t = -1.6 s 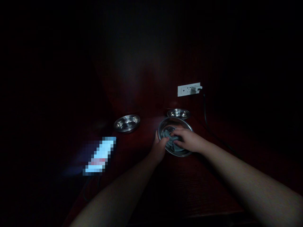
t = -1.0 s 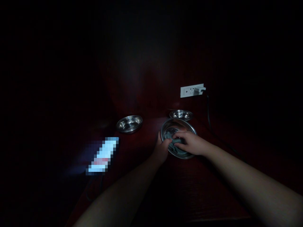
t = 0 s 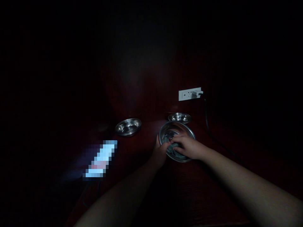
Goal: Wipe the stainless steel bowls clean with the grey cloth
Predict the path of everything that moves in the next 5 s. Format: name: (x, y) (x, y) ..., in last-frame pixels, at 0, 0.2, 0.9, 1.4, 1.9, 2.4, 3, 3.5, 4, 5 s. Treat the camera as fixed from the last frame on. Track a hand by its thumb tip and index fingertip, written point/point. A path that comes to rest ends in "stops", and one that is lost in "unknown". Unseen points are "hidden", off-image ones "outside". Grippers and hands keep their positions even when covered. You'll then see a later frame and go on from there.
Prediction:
large stainless steel bowl: (177, 141) (176, 142) (176, 141) (176, 140) (174, 140) (174, 139) (180, 141) (182, 144) (175, 141) (178, 143)
grey cloth: (174, 148) (174, 146) (174, 145) (174, 144) (177, 139) (174, 146) (175, 145) (175, 138) (175, 139) (174, 149)
left hand: (170, 142)/(166, 134) (170, 142)/(166, 134) (170, 142)/(166, 133) (169, 143)/(166, 133) (167, 141)/(165, 134) (166, 142)/(163, 131) (178, 146)/(171, 133) (179, 150)/(173, 135) (171, 145)/(167, 134) (171, 142)/(167, 133)
right hand: (174, 149)/(170, 146) (175, 146)/(171, 144) (176, 145)/(172, 143) (176, 147)/(172, 143) (181, 138)/(176, 136) (178, 148)/(177, 147) (174, 146)/(171, 145) (178, 137)/(174, 135) (182, 139)/(180, 140) (174, 150)/(169, 152)

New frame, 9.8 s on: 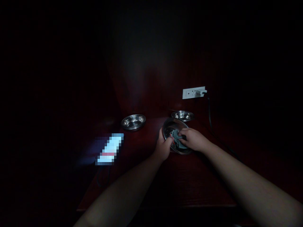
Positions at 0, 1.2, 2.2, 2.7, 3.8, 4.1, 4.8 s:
large stainless steel bowl: (176, 136) (176, 135) (178, 136) (182, 138) (178, 134) (175, 132) (174, 132)
grey cloth: (177, 139) (177, 139) (178, 146) (176, 138) (178, 132) (176, 136) (175, 135)
right hand: (180, 140)/(179, 138) (180, 140)/(179, 139) (178, 148)/(176, 147) (175, 140)/(172, 139) (181, 134)/(180, 134) (178, 137)/(178, 136) (179, 135)/(175, 133)

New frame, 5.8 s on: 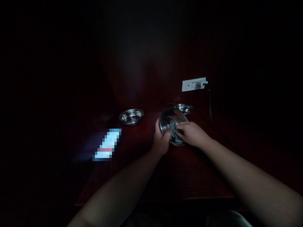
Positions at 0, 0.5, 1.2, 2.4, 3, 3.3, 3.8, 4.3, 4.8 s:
large stainless steel bowl: (173, 125) (175, 127) (175, 127) (175, 126) (178, 128) (174, 125) (175, 126) (177, 126) (181, 127)
grey cloth: (174, 132) (175, 138) (170, 128) (172, 136) (174, 125) (175, 129) (174, 138) (173, 135) (174, 120)
left hand: (170, 131)/(162, 117) (169, 131)/(161, 117) (170, 131)/(164, 119) (170, 131)/(163, 117) (172, 133)/(167, 118) (170, 132)/(163, 116) (169, 131)/(163, 116) (171, 131)/(164, 116) (177, 134)/(170, 117)
right hand: (176, 133)/(177, 133) (174, 138)/(169, 138) (174, 130)/(171, 129) (174, 137)/(170, 138) (178, 126)/(176, 127) (179, 130)/(178, 130) (172, 139)/(170, 141) (173, 138)/(167, 136) (179, 123)/(174, 119)

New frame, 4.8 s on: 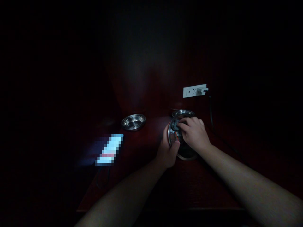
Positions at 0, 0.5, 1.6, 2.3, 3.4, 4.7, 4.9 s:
large stainless steel bowl: (183, 134) (175, 132) (177, 131) (178, 133) (180, 134) stops
grey cloth: (176, 125) (176, 132) (176, 144) (176, 144) (176, 145) (176, 139) (178, 134)
left hand: (179, 140)/(172, 123) (171, 137)/(163, 122) (169, 135)/(165, 122) (170, 135)/(166, 123) (171, 136)/(168, 125) stops
right hand: (181, 129)/(176, 125) (181, 133)/(179, 132) (176, 146)/(172, 145) (175, 144)/(172, 146) (176, 145)/(173, 146) (182, 138)/(177, 138) (184, 133)/(179, 132)

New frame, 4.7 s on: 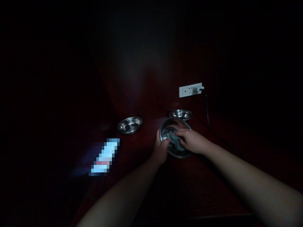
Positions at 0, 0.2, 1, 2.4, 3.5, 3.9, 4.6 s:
right hand: (180, 140)/(175, 140) (182, 135)/(177, 133) (177, 140)/(176, 139) (175, 147)/(174, 146) stops

